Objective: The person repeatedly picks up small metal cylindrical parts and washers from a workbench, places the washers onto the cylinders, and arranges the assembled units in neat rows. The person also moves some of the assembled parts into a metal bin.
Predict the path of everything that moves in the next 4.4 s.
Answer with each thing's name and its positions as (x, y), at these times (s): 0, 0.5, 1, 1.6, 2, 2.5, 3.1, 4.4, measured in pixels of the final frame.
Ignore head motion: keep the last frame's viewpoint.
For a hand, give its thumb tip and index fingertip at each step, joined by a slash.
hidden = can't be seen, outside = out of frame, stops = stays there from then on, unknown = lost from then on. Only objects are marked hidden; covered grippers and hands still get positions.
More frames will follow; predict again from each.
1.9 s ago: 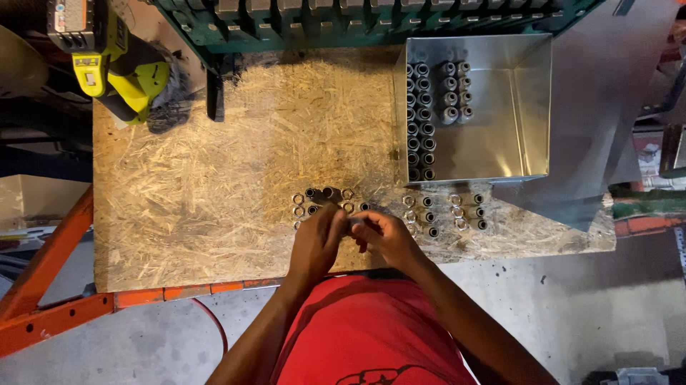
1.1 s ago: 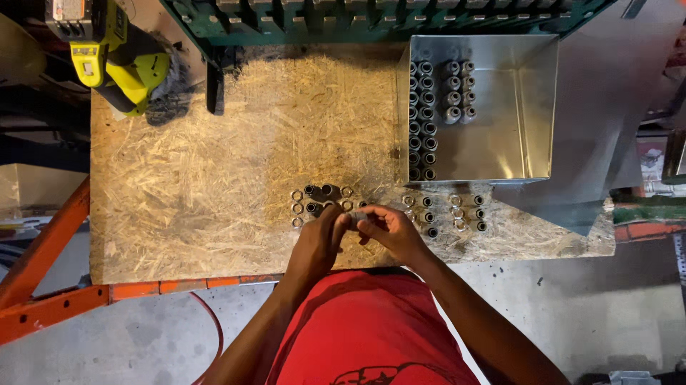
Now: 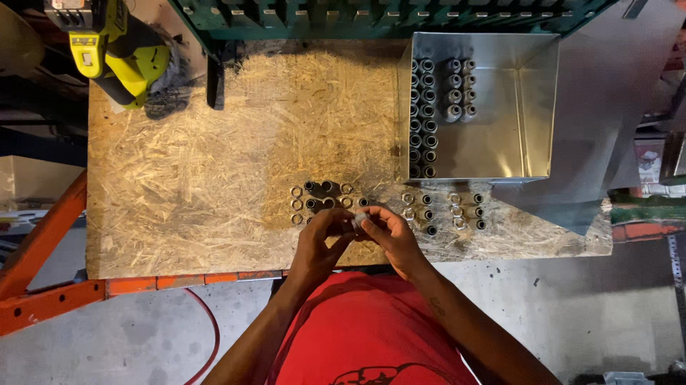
grey threaded fitting body: (355, 222) (344, 225) (347, 233) (343, 240) (340, 236) (342, 237) (347, 221) (360, 186)
grey cylindrical fitting cap: (362, 220) (352, 222) (354, 231) (349, 239) (352, 233) (355, 234) (367, 224) (374, 183)
left hand: (353, 233)/(350, 213) (348, 230)/(345, 216) (342, 222)/(346, 233) (333, 224)/(341, 238) (347, 243)/(342, 225) (348, 245)/(342, 228) (339, 223)/(340, 221) (320, 223)/(331, 226)
right hand: (363, 219)/(358, 211) (355, 227)/(353, 214) (355, 243)/(358, 224) (347, 250)/(350, 233) (357, 244)/(357, 226) (360, 242)/(358, 229) (346, 231)/(350, 212) (365, 196)/(356, 178)

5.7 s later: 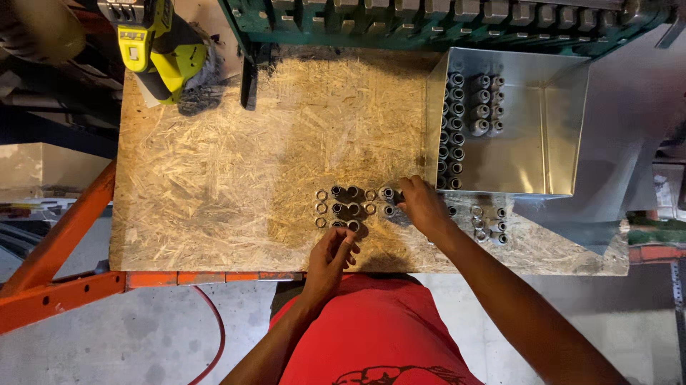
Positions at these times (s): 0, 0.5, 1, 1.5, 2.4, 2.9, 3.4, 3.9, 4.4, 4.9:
grey threaded fitting body: (388, 211) (388, 211) (391, 213) (366, 237) (363, 244) (371, 246) (383, 240) stops
grey cylindrical fitting cap: hidden hidden hidden (375, 238) (368, 245) (375, 247) (392, 242) stops
left hand: (350, 237)/(354, 237) (313, 225)/(321, 219) (321, 230)/(328, 228) (363, 238)/(364, 231) (362, 253)/(357, 247) (371, 256)/(363, 249) (380, 245)/(381, 233) (385, 244)/(385, 227) (386, 246)/(382, 233) (378, 227)/(375, 236)
right hand: (401, 206)/(401, 190) (401, 205)/(404, 187) (389, 220)/(391, 213) (386, 240)/(378, 231) (371, 242)/(362, 247) (379, 242)/(372, 258) (389, 243)/(387, 238) (393, 235)/(387, 232) (392, 238)/(387, 235) (390, 240)/(389, 233)

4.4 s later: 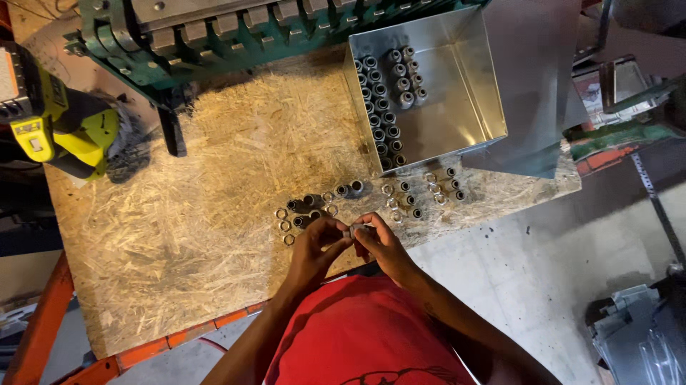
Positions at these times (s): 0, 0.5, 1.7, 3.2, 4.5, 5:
grey threaded fitting body: (347, 232) (345, 234) (351, 228) (352, 222) (353, 207) (347, 205)
left hand: (353, 240)/(345, 229) (338, 225)/(341, 234) (350, 237)/(348, 222) (357, 226)/(355, 219) (339, 234)/(336, 231) (348, 245)/(352, 245)
right hand: (356, 230)/(353, 228) (356, 233)/(355, 226) (354, 230)/(354, 220) (354, 230)/(356, 216) (348, 216)/(356, 202) (342, 216)/(350, 200)

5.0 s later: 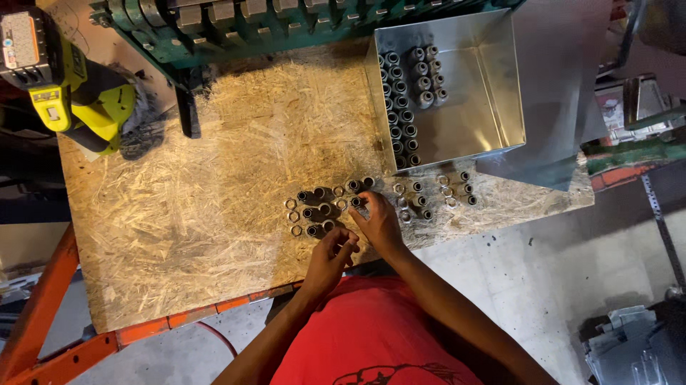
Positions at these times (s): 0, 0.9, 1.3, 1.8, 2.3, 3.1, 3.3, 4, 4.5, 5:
grey threaded fitting body: hidden hidden hidden hidden hidden hidden (434, 134) (363, 227) (349, 225) (334, 228)
grey cylindrical fitting cap: (441, 95) (441, 95) (441, 95) (441, 95) (441, 95) (448, 101) (444, 133) (373, 227) (361, 222) (344, 228)
thin metal ring nut: hidden hidden hidden hidden hidden hidden hidden hidden (352, 224) (335, 228)
left hand: (354, 241)/(358, 241) (347, 244)/(351, 245) (351, 248)/(354, 249) (355, 244)/(358, 245) (373, 246)/(376, 247) (373, 245)/(376, 246) (375, 239)/(379, 236) (365, 235)/(362, 227) (358, 232)/(350, 218) (330, 233)/(327, 235)
right hand: (350, 212)/(359, 196) (371, 213)/(376, 197) (371, 208)/(377, 193) (375, 211)/(384, 192) (455, 126)/(456, 107) (448, 100)/(452, 102) (452, 133)/(463, 143) (370, 227)/(362, 233) (357, 232)/(354, 219) (335, 239)/(337, 220)

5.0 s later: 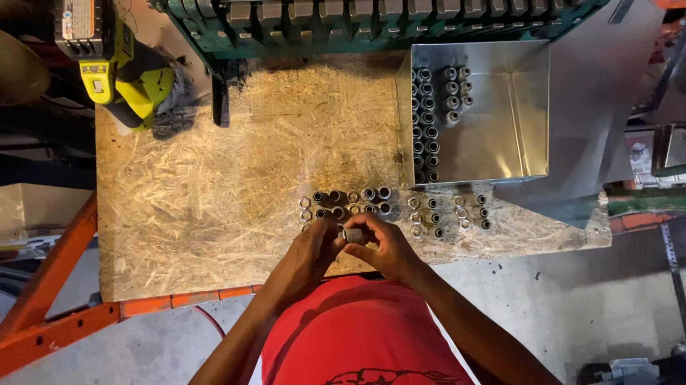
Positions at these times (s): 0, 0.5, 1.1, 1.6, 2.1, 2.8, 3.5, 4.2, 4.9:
grey threaded fitting body: (344, 234) (329, 234) (322, 229) (321, 226) (316, 223) (324, 219) (323, 213) (321, 214) (314, 208)
grey cylindrical fitting cap: (355, 235) (341, 235) (334, 229) (333, 227) (327, 226) (334, 221) (334, 214) (332, 215) (326, 209)
thin metal ring nut: (345, 234) (330, 234) (321, 229) (317, 226) (311, 221) (297, 183) (292, 179) (297, 187) (297, 187)
left hand: (341, 239)/(337, 240) (321, 231)/(320, 219) (321, 232)/(324, 214) (318, 241)/(323, 224) (312, 226)/(317, 215) (303, 187)/(307, 181) (301, 193)/(307, 183) (326, 228)/(331, 211) (311, 215)/(310, 212)
right hand: (344, 245)/(348, 226) (332, 245)/(336, 225) (326, 239)/(331, 218) (327, 238)/(332, 216) (316, 237)/(322, 220) (322, 229)/(330, 212) (321, 223)/(330, 206) (324, 221)/(330, 207) (321, 214)/(324, 200)

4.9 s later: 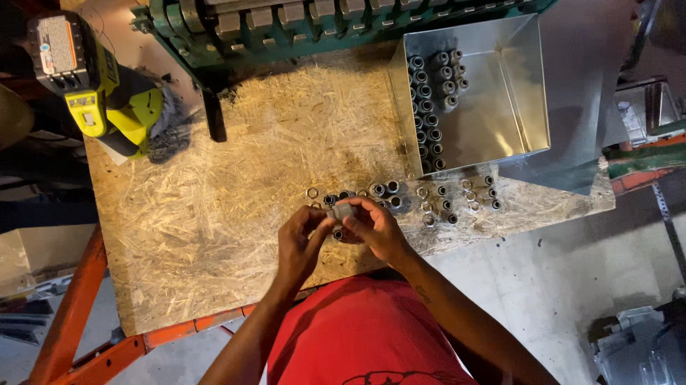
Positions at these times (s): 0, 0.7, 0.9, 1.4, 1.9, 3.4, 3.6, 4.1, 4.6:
grey threaded fitting body: (332, 213) (328, 224) (322, 233) (319, 230) (320, 233) (326, 174) (325, 175) (331, 182) (331, 183)
grey cylindrical fitting cap: (344, 212) (337, 222) (332, 231) (329, 229) (331, 233) (345, 168) (342, 171) stops
left hand: (332, 221)/(329, 217) (326, 234)/(326, 225) (308, 226)/(317, 231) (319, 227)/(321, 214) (323, 228)/(322, 220) (318, 187)/(325, 171) (322, 184)/(326, 171) (333, 182)/(341, 175) (331, 190)/(339, 173)
right hand: (341, 218)/(340, 203) (338, 228)/(336, 215) (330, 242)/(330, 223) (325, 242)/(326, 225) (332, 246)/(330, 224) (352, 178)/(341, 160) (349, 178)/(336, 164) (353, 180)/(338, 162) (355, 182)/(339, 162)

